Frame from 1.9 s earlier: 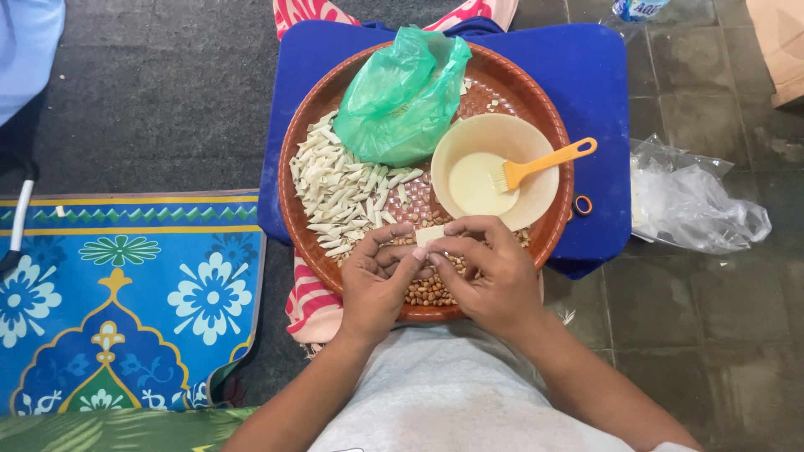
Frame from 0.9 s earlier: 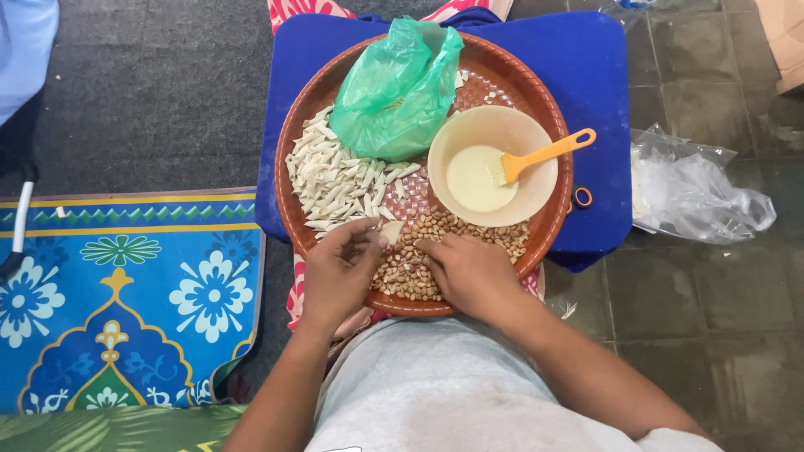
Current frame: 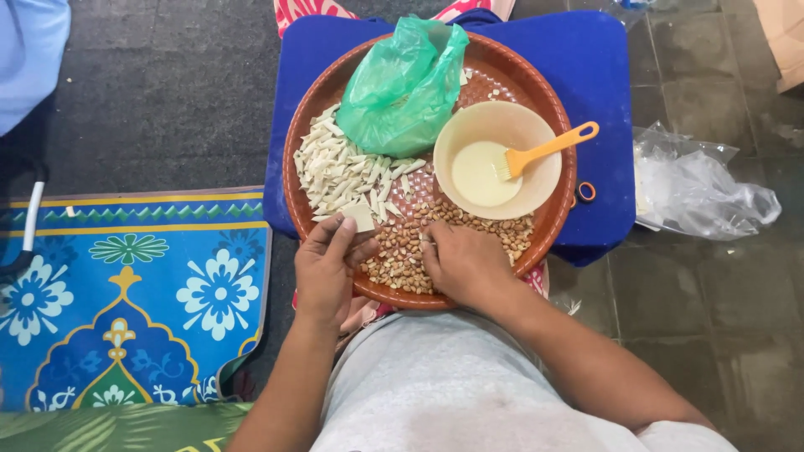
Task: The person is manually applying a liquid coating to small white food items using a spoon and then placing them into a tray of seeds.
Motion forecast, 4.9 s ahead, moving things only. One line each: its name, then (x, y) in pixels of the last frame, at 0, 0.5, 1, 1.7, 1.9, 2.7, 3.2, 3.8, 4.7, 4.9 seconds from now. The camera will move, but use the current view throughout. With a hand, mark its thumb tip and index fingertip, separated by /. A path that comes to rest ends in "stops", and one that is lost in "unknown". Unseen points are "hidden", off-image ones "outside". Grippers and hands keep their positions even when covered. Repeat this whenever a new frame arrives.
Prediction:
small white dough square: (359, 217) (367, 221) (400, 230) (430, 227) (432, 226) (440, 218) (454, 168) (464, 146) (481, 155) (478, 156)
orange pastry brush: (543, 151) (543, 151) (543, 151) (543, 151) (543, 151) (543, 151) (549, 150) (552, 164) (554, 175) (546, 170)
left hand: (351, 224)/(351, 219) (361, 228)/(355, 219) (394, 233)/(391, 224) (419, 239)/(417, 227) (422, 239)/(419, 229) (434, 223)/(419, 202) (446, 170)/(438, 148) (460, 149)/(440, 120) (473, 155)/(467, 141) (475, 159)/(470, 136)
right hand: (424, 251)/(432, 241) (439, 255)/(441, 243) (418, 247)/(419, 236) (435, 240)/(437, 233) (440, 239)/(438, 233) (493, 218)/(491, 211) (561, 142)/(587, 124) (552, 164)/(548, 162) (567, 187)/(560, 180) (557, 183)/(552, 177)

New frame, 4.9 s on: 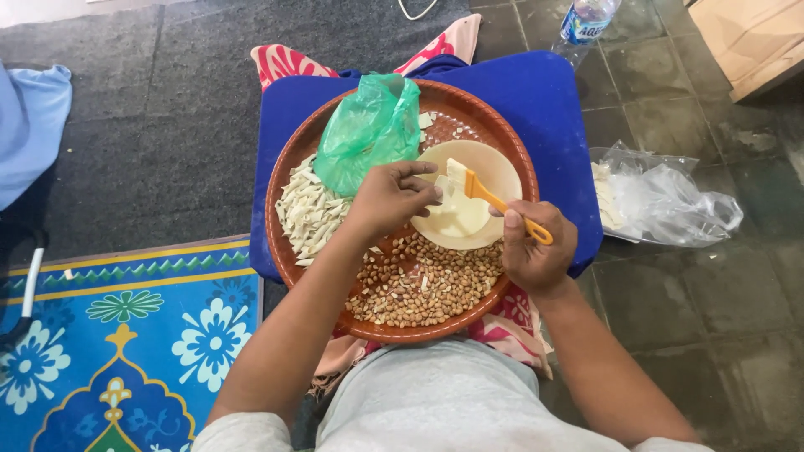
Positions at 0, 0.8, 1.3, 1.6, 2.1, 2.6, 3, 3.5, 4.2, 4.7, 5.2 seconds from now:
small white dough square: (442, 191) (446, 187) (442, 196) (444, 200) (440, 203) (443, 204) (441, 195) (449, 200) (445, 212) stops
orange pastry brush: (496, 201) (491, 204) (499, 210) (496, 210) (496, 208) (497, 194) (505, 197) (510, 193) (504, 211) (498, 207) (493, 214)
left hand: (438, 194)/(433, 173) (436, 192)/(431, 165) (434, 198)/(438, 179) (435, 206)/(439, 194) (432, 202)/(437, 193) (434, 200)/(437, 191) (437, 199)/(437, 192) (442, 203)/(442, 196) (440, 211)/(446, 178) stops
right hand: (511, 210)/(506, 206) (511, 210)/(505, 209) (517, 206)/(509, 206) (514, 207)/(504, 210) (522, 197)/(511, 200) (522, 193)/(510, 194) (531, 188)/(519, 190) (528, 193)/(519, 188) (520, 204)/(513, 209) (520, 200)/(512, 205) (508, 204)/(503, 206)

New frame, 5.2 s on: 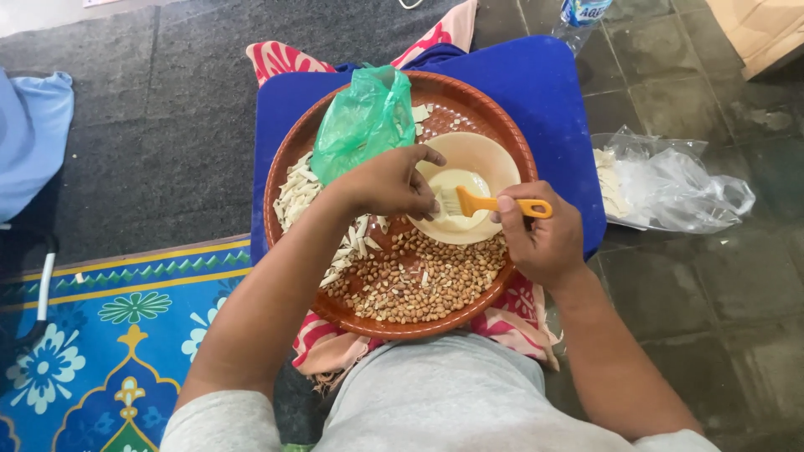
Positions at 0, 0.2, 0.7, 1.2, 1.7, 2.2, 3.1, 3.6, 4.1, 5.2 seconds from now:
small white dough square: (441, 206) (443, 203) (433, 195) (433, 175) (451, 188) (457, 195) (466, 208) (458, 207) (453, 207) (457, 213)
orange pastry brush: (491, 205) (494, 204) (529, 187) (510, 186) stops
left hand: (434, 209)/(442, 169) (435, 205)/(441, 164) (416, 193)/(426, 149) (429, 182)/(418, 159) (449, 198)/(430, 176) (456, 208)/(439, 179) (465, 225)/(428, 170) (454, 217)/(420, 166) (456, 219)/(419, 169) (459, 222)/(427, 172)
right hand: (506, 194)/(501, 197) (504, 195)/(499, 198) (521, 186)/(518, 184) (517, 171)/(562, 136) (457, 212)/(457, 196) (461, 212)/(462, 203) (470, 217)/(480, 194) (468, 214)/(469, 202) (464, 217)/(463, 209) (484, 227)/(458, 211)

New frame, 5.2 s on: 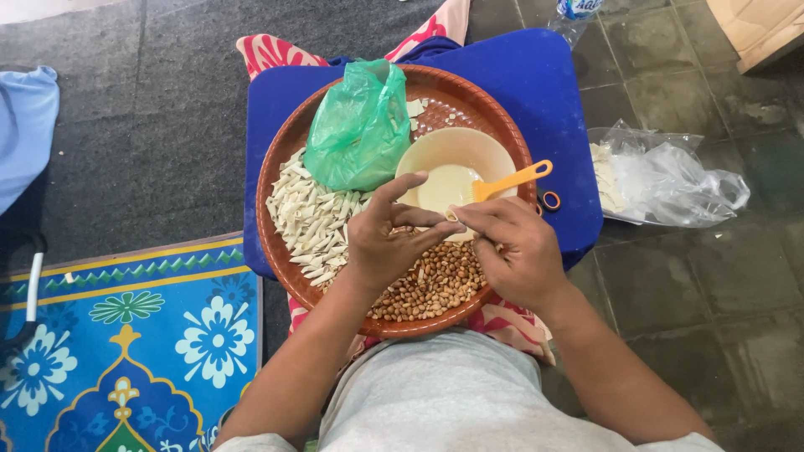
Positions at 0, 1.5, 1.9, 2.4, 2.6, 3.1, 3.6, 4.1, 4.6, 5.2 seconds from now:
small white dough square: (452, 215) (465, 186) (461, 182) (417, 142) (406, 129) (377, 139) (290, 206) hidden hidden hidden
left hand: (454, 223)/(422, 173) (461, 201)/(428, 141) (458, 197)/(421, 140) (436, 174)/(388, 112) (424, 166)/(376, 99) (368, 157)/(318, 110) (290, 216)/(271, 178) (302, 205)/(302, 183) (340, 200)/(340, 180) (372, 144)/(393, 144)
right hand: (480, 228)/(453, 212) (471, 196)/(470, 186) (471, 203)/(474, 172) (498, 212)/(533, 167) (516, 213)/(548, 174) (504, 224)/(526, 193) (463, 253)/(467, 233) (420, 306)/(412, 287) (426, 311)/(423, 300) (437, 324)/(428, 317)

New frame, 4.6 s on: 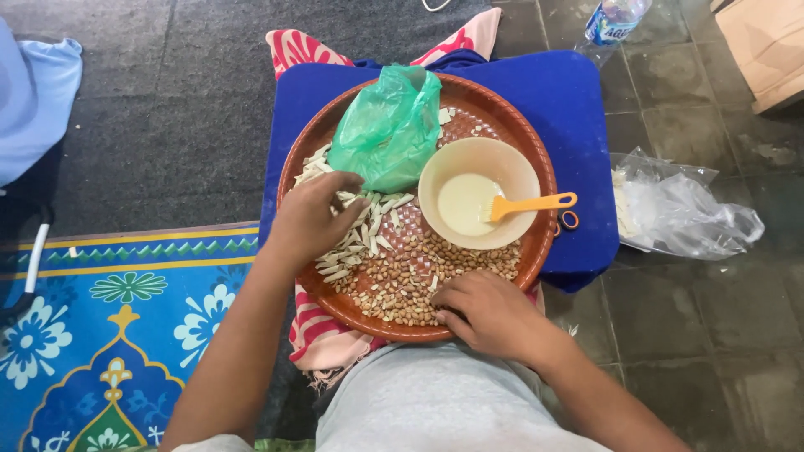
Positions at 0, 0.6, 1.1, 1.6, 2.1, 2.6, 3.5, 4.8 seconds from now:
left hand: (365, 198)/(367, 179) (398, 147)/(418, 149) (412, 147)/(415, 150) (403, 156)/(401, 159) (403, 158)/(404, 168) (396, 142)/(406, 151) (394, 119)/(403, 123) (394, 116)/(406, 112)
right hand: (439, 316)/(436, 305) (452, 329)/(444, 321) stops

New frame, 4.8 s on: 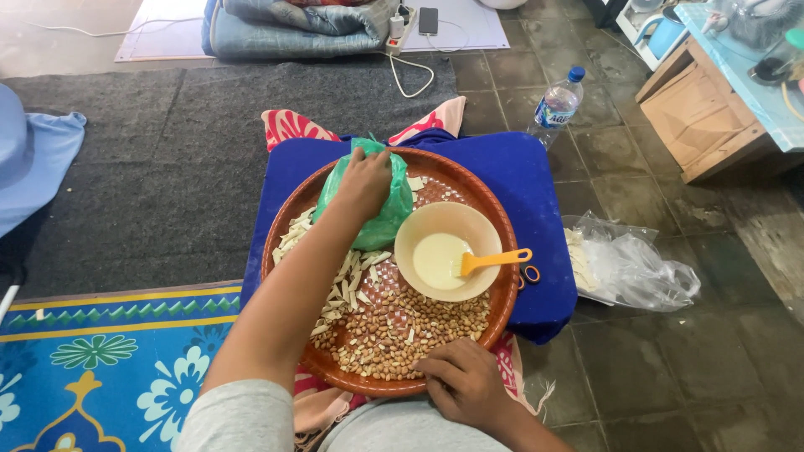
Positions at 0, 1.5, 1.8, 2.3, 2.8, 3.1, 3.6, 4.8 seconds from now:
small white dough square: hidden hidden hidden hidden (351, 194) (350, 203) (379, 177) hidden
left hand: (372, 179)/(383, 176) (376, 194)/(382, 195) (378, 192)/(378, 193) (371, 185)/(379, 188) (344, 191)/(351, 186) (349, 204)/(350, 202) (385, 188)/(383, 179) (374, 209)/(380, 209)
right hand: (428, 368)/(418, 366) (429, 366)/(419, 364) (430, 365)/(419, 364) (427, 366)/(417, 365) (404, 356)/(402, 331) (409, 345)/(406, 329) stops

